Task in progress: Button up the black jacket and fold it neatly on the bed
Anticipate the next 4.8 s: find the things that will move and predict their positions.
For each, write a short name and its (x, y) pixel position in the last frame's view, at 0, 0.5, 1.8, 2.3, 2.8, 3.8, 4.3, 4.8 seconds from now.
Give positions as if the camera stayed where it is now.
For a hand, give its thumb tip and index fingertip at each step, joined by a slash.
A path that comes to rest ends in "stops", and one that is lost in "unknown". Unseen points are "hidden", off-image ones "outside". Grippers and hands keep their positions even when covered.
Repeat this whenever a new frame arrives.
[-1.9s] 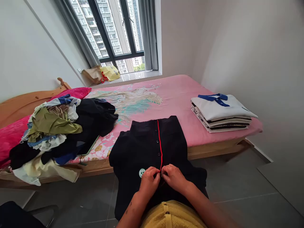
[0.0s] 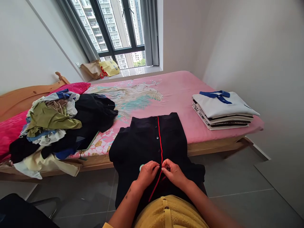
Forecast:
black jacket with red trim: (155, 156) (155, 159) (155, 160) (154, 161) (155, 162) (149, 163) (154, 160) (156, 162)
left hand: (158, 165)/(161, 167) (138, 194)/(146, 191) (137, 197)/(147, 187) (140, 193)/(142, 186) unknown
right hand: (163, 169)/(164, 169) (181, 192)/(176, 195) (182, 190)/(180, 192) (182, 193)/(184, 196) (177, 189)/(181, 194) (145, 177)/(145, 180) (142, 166)/(142, 159) (166, 165)/(167, 162)

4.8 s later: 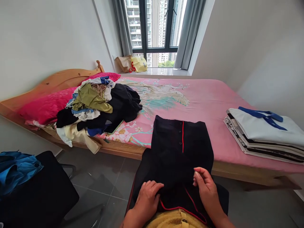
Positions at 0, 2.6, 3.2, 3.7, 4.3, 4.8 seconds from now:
black jacket with red trim: (180, 166) (194, 132) (181, 123) (182, 120) (178, 130) (177, 128)
left hand: (156, 195)/(164, 187) (146, 73)/(139, 73) (144, 136)/(143, 137) (155, 130)/(152, 132) (146, 139)/(143, 137) (148, 140)/(144, 137)
right hand: (194, 173)/(192, 170) (303, 29)/(293, 39) (221, 153)/(226, 152) (223, 157)/(221, 157) (227, 174)/(224, 178) (206, 147)/(206, 144)

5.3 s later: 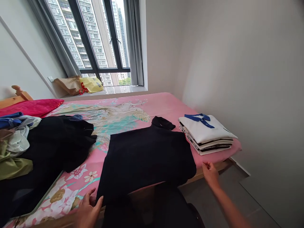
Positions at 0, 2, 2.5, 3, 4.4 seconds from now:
black jacket with red trim: (148, 158) (132, 161) (137, 157) (134, 156) (131, 155)
right hand: (202, 163)/(203, 163) (99, 151)/(99, 142) (148, 119)/(148, 121) (146, 120)/(147, 120) (133, 123)/(135, 122)

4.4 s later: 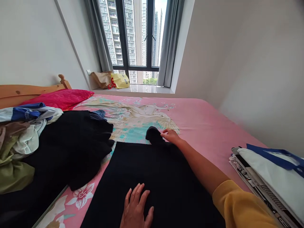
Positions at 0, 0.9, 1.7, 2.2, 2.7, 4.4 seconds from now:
black jacket with red trim: (153, 184) (157, 181) (158, 184) (159, 181) hidden hidden
right hand: (161, 135)/(163, 133) (159, 140)/(155, 135) (192, 152)/(193, 153) (192, 139)/(192, 138) unknown

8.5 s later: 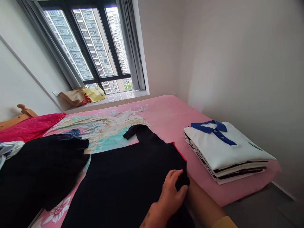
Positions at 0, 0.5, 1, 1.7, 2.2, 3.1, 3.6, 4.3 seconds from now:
left hand: (183, 187)/(184, 171) (148, 188)/(146, 173) (148, 190)/(146, 174) (146, 190)/(144, 173) (147, 189)/(146, 174) (126, 201)/(125, 186) (137, 184)/(134, 170) (114, 175)/(118, 166)

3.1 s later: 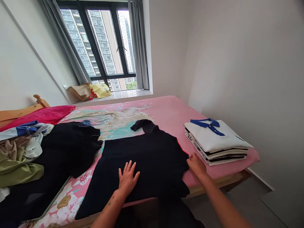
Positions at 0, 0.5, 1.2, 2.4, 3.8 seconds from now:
left hand: (138, 171)/(136, 162) (145, 162)/(142, 152) (126, 155)/(128, 150) (125, 145)/(121, 142) (118, 189)/(115, 177)
right hand: (190, 159)/(189, 158) (154, 154)/(153, 147) (154, 147)/(155, 141) (161, 138)/(165, 134) (150, 179)/(152, 166)

